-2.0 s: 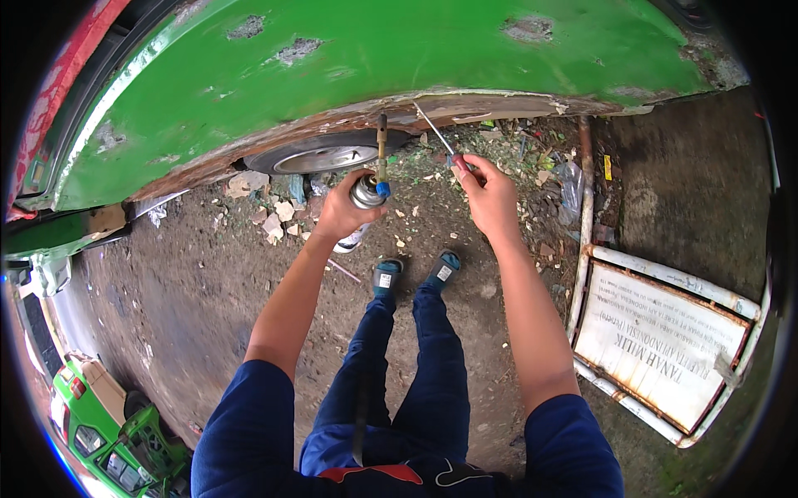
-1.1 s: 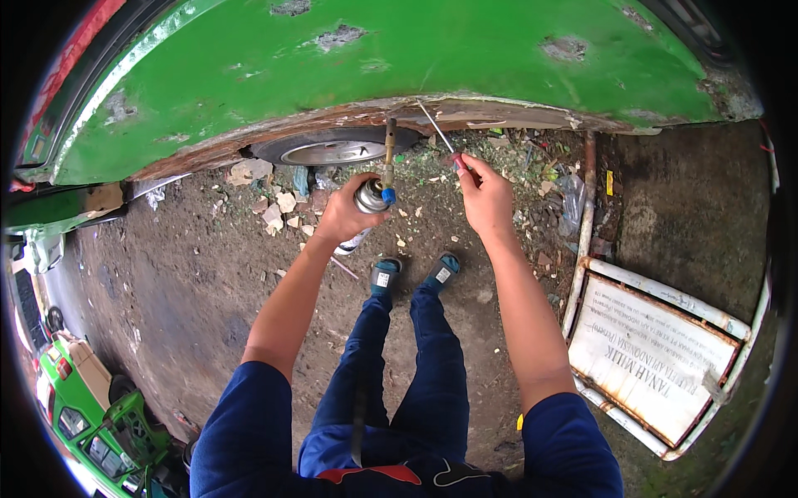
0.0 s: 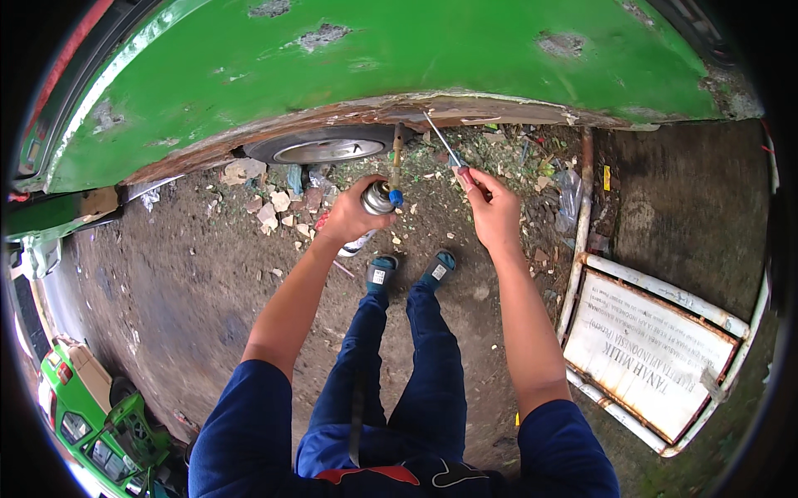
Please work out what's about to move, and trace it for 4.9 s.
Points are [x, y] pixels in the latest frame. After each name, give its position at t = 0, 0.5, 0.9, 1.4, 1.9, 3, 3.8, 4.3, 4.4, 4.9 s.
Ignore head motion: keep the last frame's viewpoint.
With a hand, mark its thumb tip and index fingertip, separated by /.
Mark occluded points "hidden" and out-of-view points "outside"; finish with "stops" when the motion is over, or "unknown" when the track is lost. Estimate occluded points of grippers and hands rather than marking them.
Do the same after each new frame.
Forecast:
gas canister blowtorch with blue knob: [380, 198] [404, 193] [416, 190] [429, 176] [433, 174] [446, 176] [478, 175] [470, 182] [459, 183] [414, 186]
red-handled screwdriver: [453, 156] [482, 168] [499, 175] [516, 182] [516, 181] [524, 188] [547, 188] [555, 195] [549, 192] [509, 187]
left hand: [393, 219]/[381, 181] [417, 215]/[406, 175] [429, 212]/[418, 174] [443, 198]/[429, 161] [447, 195]/[433, 158] [458, 198]/[446, 160] [489, 197]/[479, 161] [482, 201]/[471, 168] [471, 201]/[459, 168] [429, 204]/[414, 173]
right hand: [468, 186]/[468, 172] [490, 202]/[493, 189] [507, 211]/[508, 199] [522, 214]/[522, 205] [521, 213]/[521, 203] [529, 221]/[529, 210] [550, 216]/[550, 207] [558, 220]/[557, 213] [553, 218]/[552, 210] [490, 214]/[497, 224]

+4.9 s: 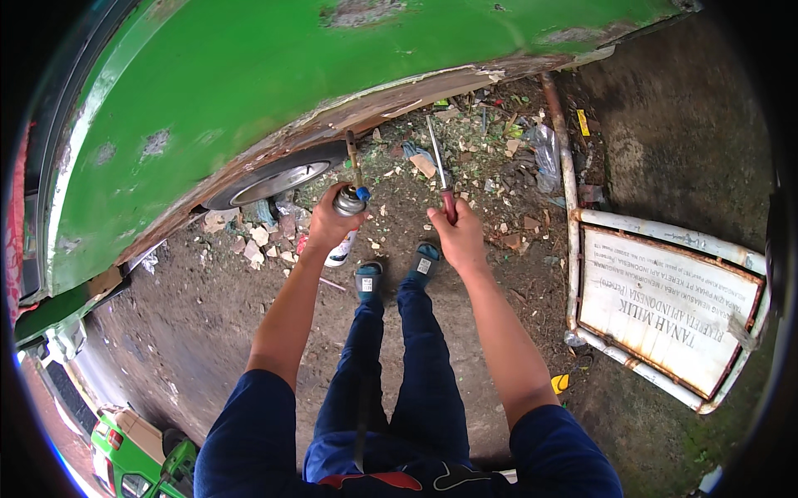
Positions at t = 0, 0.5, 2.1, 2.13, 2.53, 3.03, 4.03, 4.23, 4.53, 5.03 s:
red-handled screwdriver: [443, 174] [400, 178] [440, 201] [439, 199] [442, 200] [442, 200] [440, 192] [437, 184] [417, 165] [409, 155]
right hand: [428, 211]/[442, 217] [373, 207]/[384, 214] [409, 229]/[426, 236] [410, 229]/[426, 236] [414, 228]/[430, 236] [413, 229]/[431, 236] [410, 226]/[428, 232] [406, 218]/[425, 225] [385, 198]/[402, 202] [373, 186]/[393, 188]

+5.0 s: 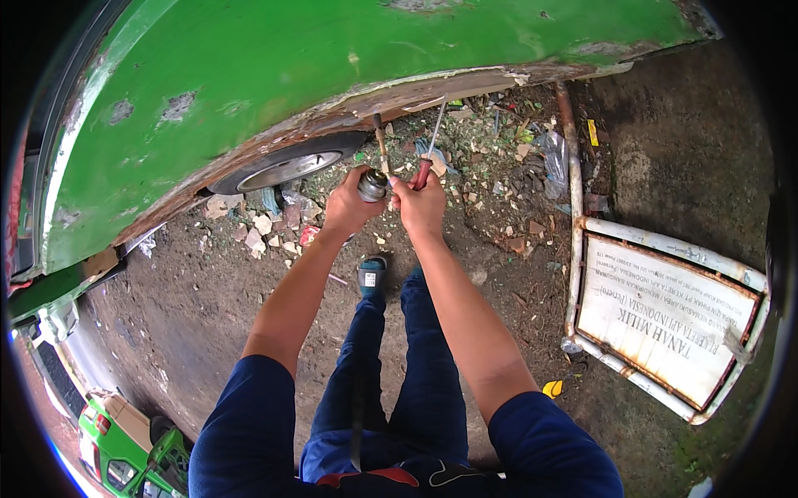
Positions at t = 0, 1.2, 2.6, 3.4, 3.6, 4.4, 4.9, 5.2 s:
gas canister blowtorch with blue knob: [373, 186] [375, 185] [381, 182] [390, 178] [387, 178] [388, 177] stops
red-handled screwdriver: [429, 149] [433, 150] [489, 209] [497, 210] stops
left hand: [385, 204]/[365, 168] [384, 201]/[367, 167] [395, 199]/[375, 165] [400, 193]/[384, 161] stops
right hand: [391, 178]/[411, 182] [393, 178]/[412, 180] [451, 236]/[464, 241] [459, 240]/[472, 244] [461, 241]/[473, 245] stops

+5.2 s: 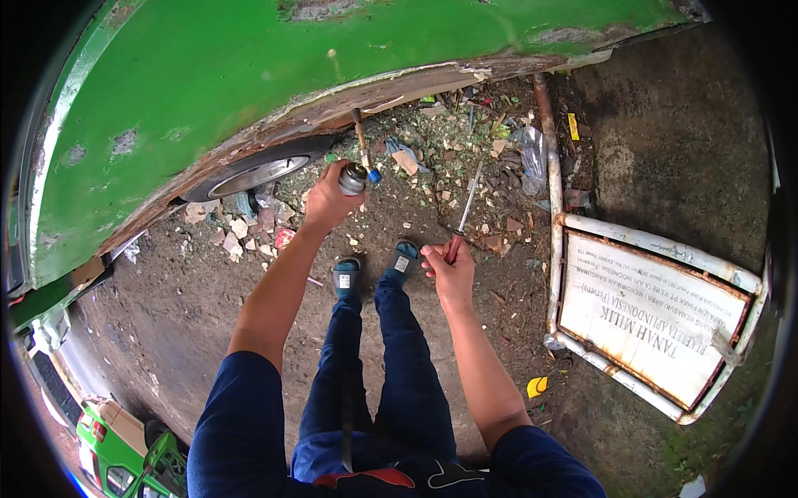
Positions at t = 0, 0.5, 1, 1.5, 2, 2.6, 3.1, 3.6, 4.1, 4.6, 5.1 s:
gas canister blowtorch with blue knob: [353, 178] [357, 179] [346, 191] [337, 203] [335, 201] [327, 191] [326, 191] [326, 194] [330, 191] [333, 189] [340, 189]
red-handled screwdriver: [464, 217] [467, 217] [428, 180] [395, 165] [398, 170] [418, 204] [423, 206] [423, 209] [425, 211] [429, 209] [434, 211]
left hand: [364, 194]/[346, 163] [367, 193]/[350, 162] [358, 206]/[339, 174] [348, 220]/[333, 186] [343, 217]/[330, 185] [337, 206]/[318, 176] [336, 205]/[318, 176] [336, 208]/[317, 177] [339, 207]/[323, 175] [343, 206]/[325, 172] [349, 205]/[333, 171]
right hand: [426, 247]/[439, 251] [428, 247]/[441, 251] [390, 208]/[407, 213] [360, 198]/[376, 200] [361, 197]/[379, 202] [382, 232]/[398, 237] [385, 234]/[402, 240] [385, 238]/[402, 245] [388, 240]/[404, 245] [390, 238]/[406, 245] [396, 240]/[410, 247]

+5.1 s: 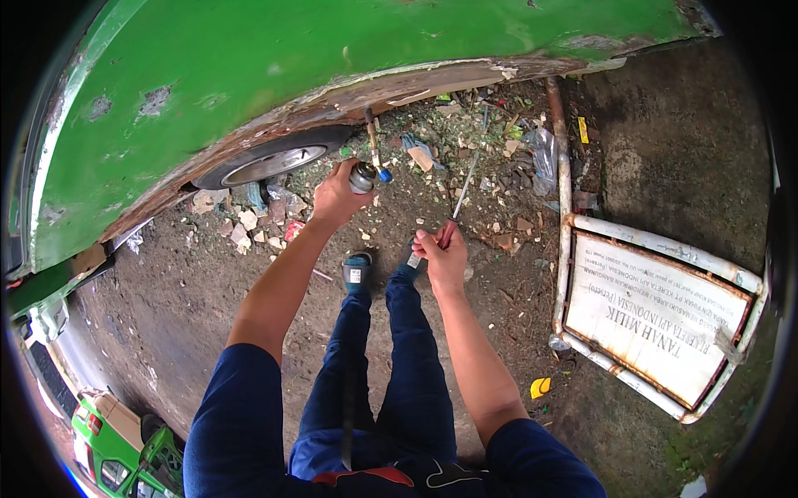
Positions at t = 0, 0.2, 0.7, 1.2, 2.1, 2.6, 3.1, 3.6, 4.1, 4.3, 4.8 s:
gas canister blowtorch with blue knob: [363, 178] [367, 176] [371, 174] [381, 168] [388, 165] [384, 169] [378, 172] [376, 172] [362, 175] [358, 175] [347, 180]
red-handled screwdriver: [459, 203] [463, 203] [465, 202] [474, 196] [477, 195] [474, 200] [470, 201] [469, 203] [458, 202] [454, 201] [449, 201]
left hand: [372, 194]/[357, 161] [375, 193]/[362, 160] [380, 190]/[366, 157] [391, 187]/[375, 151] [400, 182]/[382, 147] [396, 186]/[377, 151] [390, 189]/[371, 154] [388, 189]/[370, 154] [374, 191]/[355, 157] [371, 193]/[350, 158] [359, 197]/[342, 164]
right hand: [420, 231]/[434, 238] [423, 230]/[438, 238] [427, 228]/[441, 237] [433, 225]/[448, 232] [436, 220]/[451, 229] [433, 225]/[449, 233] [428, 227]/[444, 235] [427, 230]/[443, 238] [417, 229]/[434, 237] [413, 229]/[430, 237] [407, 229]/[423, 236]

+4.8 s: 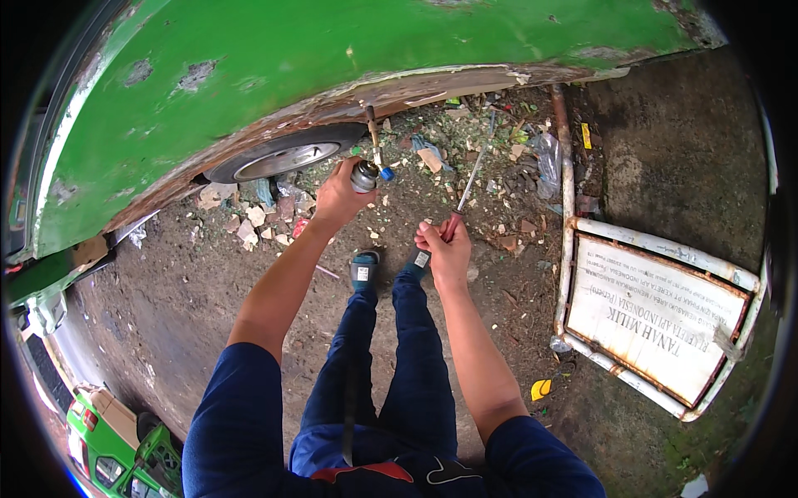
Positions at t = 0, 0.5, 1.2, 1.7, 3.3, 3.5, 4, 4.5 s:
gas canister blowtorch with blue knob: [364, 176] [363, 175] [359, 178] [359, 178] [393, 174] [388, 171] [368, 179] [397, 171]
red-handled screwdriver: [464, 198] [462, 199] [461, 189] [460, 189] [485, 184] [487, 175] [474, 168] [495, 163]
left hand: [375, 193]/[359, 160] [372, 191]/[357, 159] [372, 194]/[353, 160] [371, 194]/[352, 162] [406, 190]/[385, 153] [405, 187]/[382, 151] [386, 193]/[361, 160] [411, 188]/[390, 152]
right hand: [424, 224]/[439, 231] [422, 225]/[438, 232] [420, 216]/[436, 225] [419, 216]/[437, 224] [444, 210]/[460, 217] [445, 202]/[461, 208] [432, 197]/[449, 204] [452, 192]/[468, 200]

